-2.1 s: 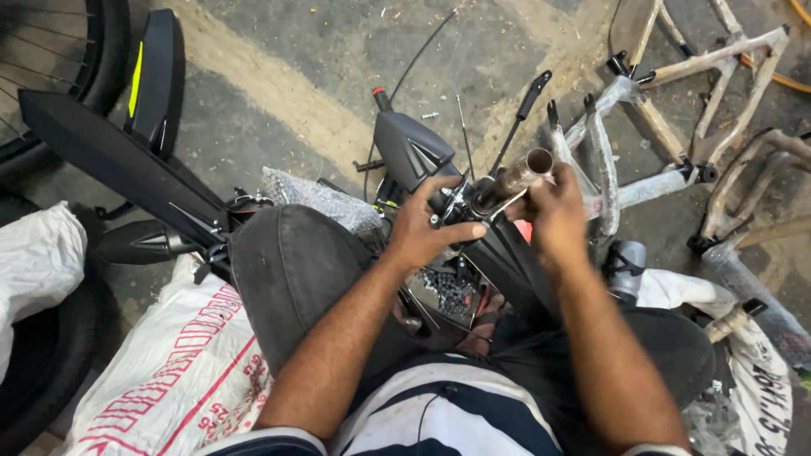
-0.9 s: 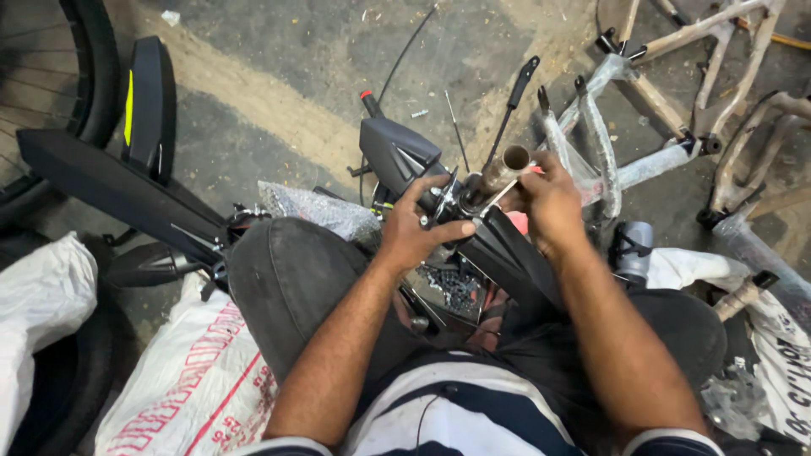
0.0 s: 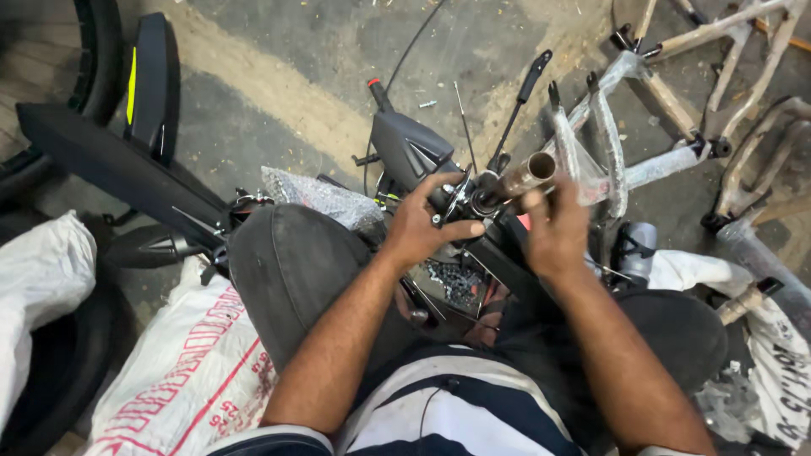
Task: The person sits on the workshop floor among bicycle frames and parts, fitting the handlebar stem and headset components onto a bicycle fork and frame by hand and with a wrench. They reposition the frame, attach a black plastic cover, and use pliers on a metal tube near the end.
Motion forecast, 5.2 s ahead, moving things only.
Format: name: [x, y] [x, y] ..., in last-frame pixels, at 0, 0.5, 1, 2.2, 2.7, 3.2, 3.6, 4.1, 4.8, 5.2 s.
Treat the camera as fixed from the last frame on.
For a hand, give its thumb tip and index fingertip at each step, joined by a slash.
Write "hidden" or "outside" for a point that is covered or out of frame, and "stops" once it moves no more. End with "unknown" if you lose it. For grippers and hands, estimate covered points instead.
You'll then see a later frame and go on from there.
bicycle fork with black mudguard: [474, 205] [470, 203] [472, 205] [463, 194] [457, 187] [456, 196] [464, 202] [470, 210] stops
small silver wrench: [522, 203] [512, 208] [512, 204] hidden hidden [561, 177] [502, 210] [518, 199] [508, 203] [511, 198]
left hand: [480, 230]/[463, 177] [478, 230]/[458, 179] [479, 232]/[461, 180] [477, 225]/[444, 165] [474, 210]/[439, 162] [464, 222]/[437, 169] [470, 230]/[445, 175] [478, 237]/[455, 178] stops
right hand: [532, 185]/[538, 169] [529, 179]/[537, 162] [529, 182]/[534, 163] [510, 250]/[513, 174] [504, 243]/[509, 162] [529, 172]/[532, 170] [500, 208]/[508, 189] [529, 184]/[533, 167] [536, 167]/[534, 160] [535, 168]/[532, 157]

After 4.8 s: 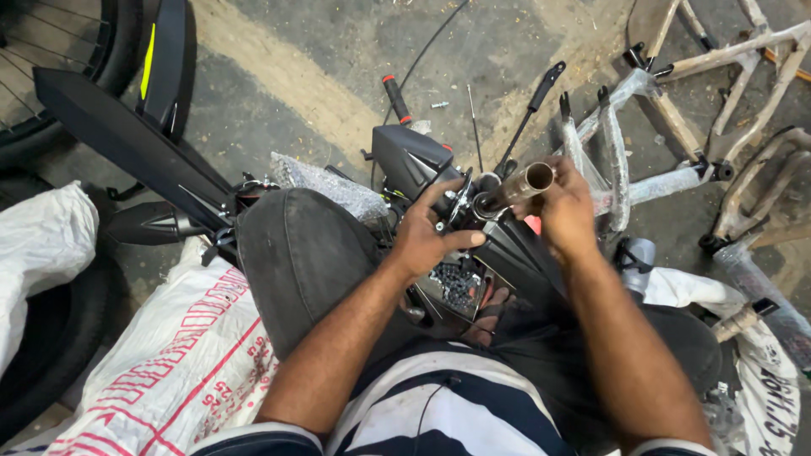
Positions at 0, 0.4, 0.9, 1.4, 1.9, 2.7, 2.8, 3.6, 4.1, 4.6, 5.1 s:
right hand: [544, 175]/[542, 168] [542, 176]/[540, 165] [531, 188]/[533, 178] [530, 192]/[538, 180] [545, 186]/[545, 177] [521, 197]/[529, 186] [532, 176]/[533, 171] [533, 181]/[532, 176] [536, 168]/[535, 166] [539, 195]/[541, 188] [541, 181]/[538, 175]

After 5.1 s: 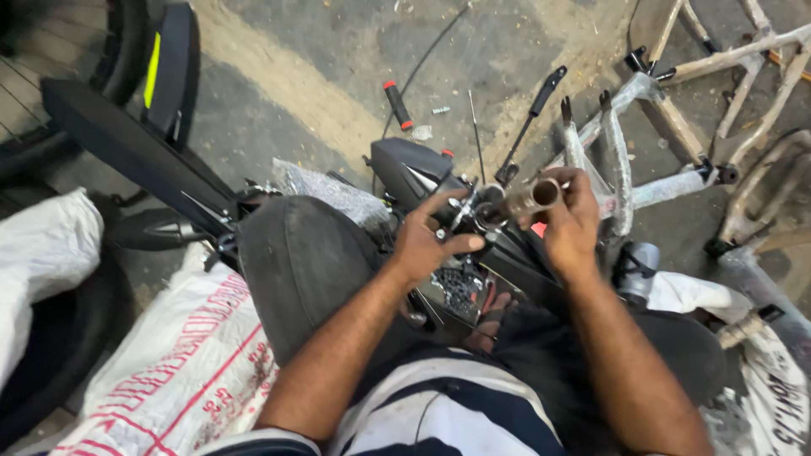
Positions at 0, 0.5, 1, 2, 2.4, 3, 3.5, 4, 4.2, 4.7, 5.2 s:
bicycle fork with black mudguard: [479, 218] [473, 215] [470, 216] [474, 215] [504, 205] [595, 210] [545, 156] [497, 99] [501, 96] [492, 88] [491, 68]
small silver wrench: [527, 210] [512, 221] [507, 222] [536, 202] [575, 218] [654, 251] [504, 273] [433, 284] [417, 281] stops
left hand: [481, 246]/[469, 195] [478, 242]/[467, 191] [475, 243]/[463, 191] [477, 241]/[465, 191] [506, 235]/[492, 180] [477, 263]/[465, 235] [413, 30]/[421, 63] [536, 86]/[514, 81] [538, 84]/[517, 77] [532, 85]/[516, 71] [536, 54]/[504, 28]
right hand: [542, 186]/[539, 180] [532, 201]/[535, 190] [528, 204]/[532, 195] [551, 179]/[550, 172] [538, 211]/[555, 179] [740, 201]/[713, 194] [579, 197]/[558, 207] [434, 288]/[439, 268] [449, 291]/[451, 292] [456, 269]/[485, 262] [474, 265]/[469, 286]

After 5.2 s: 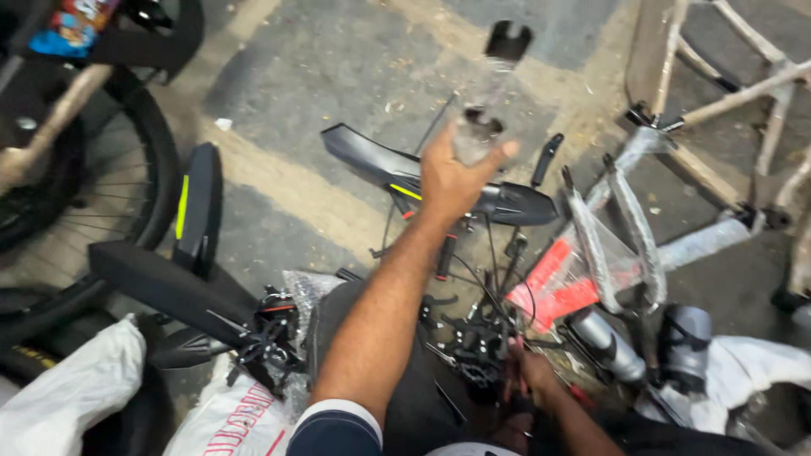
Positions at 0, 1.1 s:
bicycle fork with black mudguard: [469, 165] [474, 188]
red-handled pliers: [514, 361] [581, 271]
left hand: [510, 149]/[476, 126] [497, 180]/[471, 178]
right hand: [502, 337]/[500, 360] [559, 324]/[555, 293]

